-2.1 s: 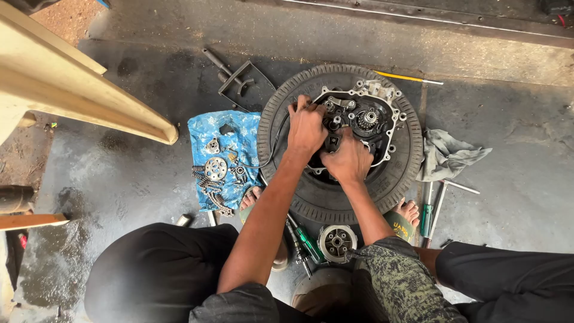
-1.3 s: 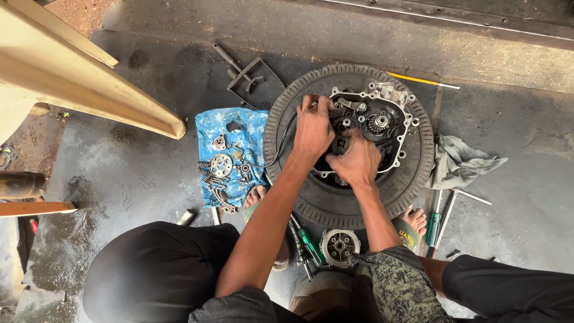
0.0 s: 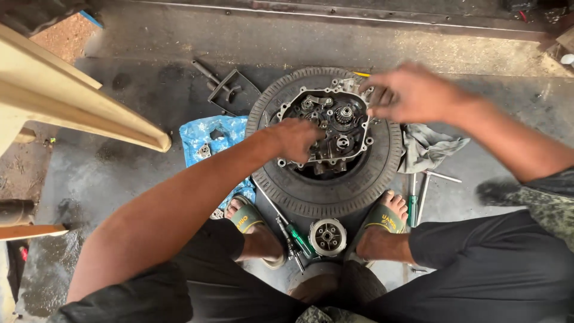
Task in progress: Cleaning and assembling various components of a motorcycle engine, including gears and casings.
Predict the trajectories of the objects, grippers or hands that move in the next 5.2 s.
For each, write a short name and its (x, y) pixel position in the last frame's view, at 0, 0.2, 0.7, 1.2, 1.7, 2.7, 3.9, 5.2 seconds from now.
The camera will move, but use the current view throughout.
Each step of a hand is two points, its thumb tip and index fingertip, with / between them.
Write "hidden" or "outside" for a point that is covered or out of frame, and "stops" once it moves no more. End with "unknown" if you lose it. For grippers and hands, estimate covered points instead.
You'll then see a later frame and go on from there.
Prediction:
gear shift shaft with lever arm: (316, 133) (319, 135) (316, 133) (326, 110) (303, 44) (332, 68) (339, 71) (312, 54)
left hand: (305, 153)/(322, 137) (311, 154)/(328, 136) (296, 139)/(324, 143) (321, 114)/(334, 95) (292, 27)/(291, 49) (283, 20)/(309, 49) (310, 30)/(325, 56) (311, 70)/(313, 43)
right hand: (374, 115)/(362, 93) (379, 136)/(367, 113) (373, 133)/(359, 118) (356, 130)/(348, 119) (344, 101)/(337, 90) (294, 99)/(300, 76) (307, 86)/(312, 74) (321, 68)/(322, 81)

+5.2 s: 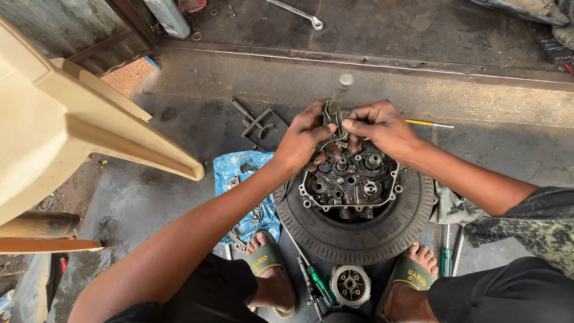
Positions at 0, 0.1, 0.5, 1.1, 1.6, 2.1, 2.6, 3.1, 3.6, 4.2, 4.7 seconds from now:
gear shift shaft with lever arm: (336, 112) (335, 112) (335, 115) (332, 117) (313, 120) (311, 114) (349, 113) (333, 110) (336, 110) (341, 113) (344, 116)
left hand: (334, 127)/(338, 102) (332, 125)/(338, 107) (327, 123)/(335, 109) (332, 145)/(330, 107) (335, 145)/(337, 140) (330, 134)/(321, 117) (350, 145)/(344, 137) (328, 121)/(324, 71) (344, 133)/(345, 83) (339, 118)/(338, 95) (341, 137)/(345, 105)
right hand: (345, 124)/(345, 135) (344, 126)/(345, 137) (343, 128)/(345, 139) (345, 135)/(346, 141) (345, 142)/(344, 142) (331, 165)/(327, 141) (353, 149)/(346, 144) (339, 138)/(331, 133) (351, 139)/(353, 141) (352, 140)/(353, 142) (351, 141)/(347, 145)

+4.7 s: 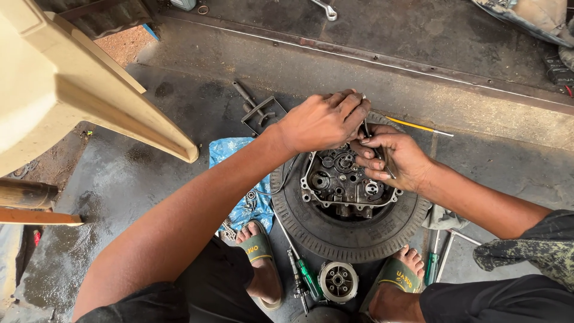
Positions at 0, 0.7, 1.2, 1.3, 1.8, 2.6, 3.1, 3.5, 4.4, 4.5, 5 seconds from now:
gear shift shaft with lever arm: (361, 112) (363, 112) (364, 109) (364, 109) (366, 101) (357, 119) (360, 136) (360, 140) (362, 138) (362, 137) (367, 134)
left hand: (356, 134)/(365, 101) (358, 128)/(358, 98) (358, 123)/(356, 97) (358, 121)/(356, 96) (363, 115)/(364, 79) (360, 138)/(347, 99) (352, 151)/(358, 120) (344, 152)/(355, 125) (347, 148)/(356, 124) (347, 152)/(357, 123) (353, 158)/(360, 120)
right hand: (365, 139)/(361, 142) (366, 139)/(361, 138) (366, 137)/(364, 134) (366, 137)/(365, 134) (371, 137)/(373, 133) (374, 148)/(367, 147) (369, 153)/(368, 158) (368, 159)/(370, 163) (369, 158)/(363, 149) (369, 157)/(363, 148) (372, 155)/(369, 153)

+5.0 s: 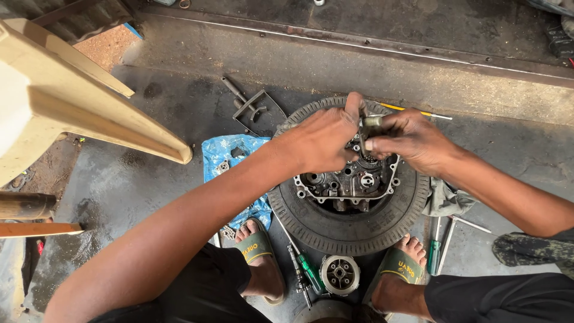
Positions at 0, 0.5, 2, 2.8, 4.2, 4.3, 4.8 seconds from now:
gear shift shaft with lever arm: (363, 126) (332, 120) (328, 117) (331, 91) (334, 97) (334, 98) (340, 94)
left hand: (350, 151)/(355, 112) (357, 117)/(342, 124) (339, 90)/(338, 101) (339, 70)/(340, 75) (334, 76)/(341, 85) (336, 81)/(343, 84) (338, 87)/(345, 100)
right hand: (370, 147)/(366, 144) (369, 137)/(360, 118) (360, 126)/(356, 107) (360, 101)/(355, 93) (361, 108)/(356, 88) (359, 111)/(352, 95) (363, 117)/(358, 99)

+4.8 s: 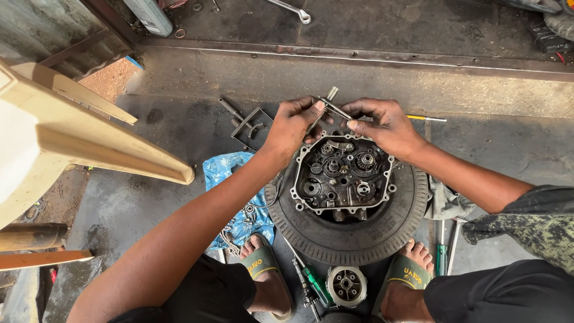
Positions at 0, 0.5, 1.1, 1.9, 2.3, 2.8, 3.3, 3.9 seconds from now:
gear shift shaft with lever arm: (325, 108) (346, 129) (348, 135) (333, 116) (331, 103) (330, 105) (328, 105) (347, 111)
left hand: (321, 102)/(329, 113) (342, 121)/(343, 133) (341, 132)/(342, 132) (329, 116)/(332, 127) (319, 102)/(327, 110) (323, 102)/(331, 113) (323, 102)/(328, 117) (337, 110)/(338, 113)
right hand: (349, 127)/(343, 111) (361, 144)/(350, 141) (360, 156)/(346, 145) (349, 143)/(345, 132) (350, 125)/(345, 117) (351, 127)/(344, 120) (356, 121)/(353, 108) (364, 129)/(350, 129)

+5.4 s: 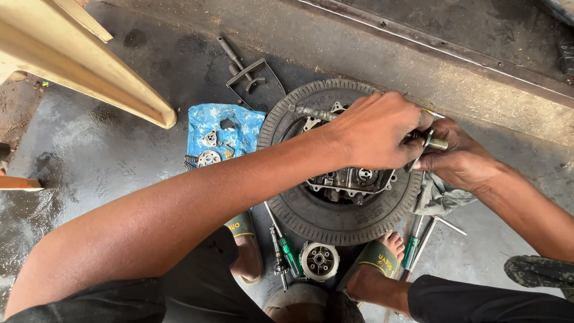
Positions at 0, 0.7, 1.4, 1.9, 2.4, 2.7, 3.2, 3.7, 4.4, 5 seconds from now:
gear shift shaft with lever arm: (420, 140) (406, 133) (400, 121) (392, 126) (394, 117) (413, 117) (391, 149) (409, 162) (405, 177) (411, 179)
metal T-handle socket wrench: (425, 240) (425, 240) (425, 240) (446, 236) (528, 215) outside (556, 246) (529, 224) (541, 230) (524, 229)
left hand: (416, 145)/(416, 134) (401, 135)/(393, 131) (398, 123)/(389, 114) (388, 129)/(376, 125) (390, 114)/(374, 127) (404, 118)/(387, 126) (389, 144)/(387, 132) (390, 163)/(388, 162) (414, 203)/(388, 191) (428, 205)/(398, 193)
right hand: (419, 165)/(410, 141) (504, 221)/(500, 213) (443, 247)/(457, 245) (538, 308)/(545, 301) unknown

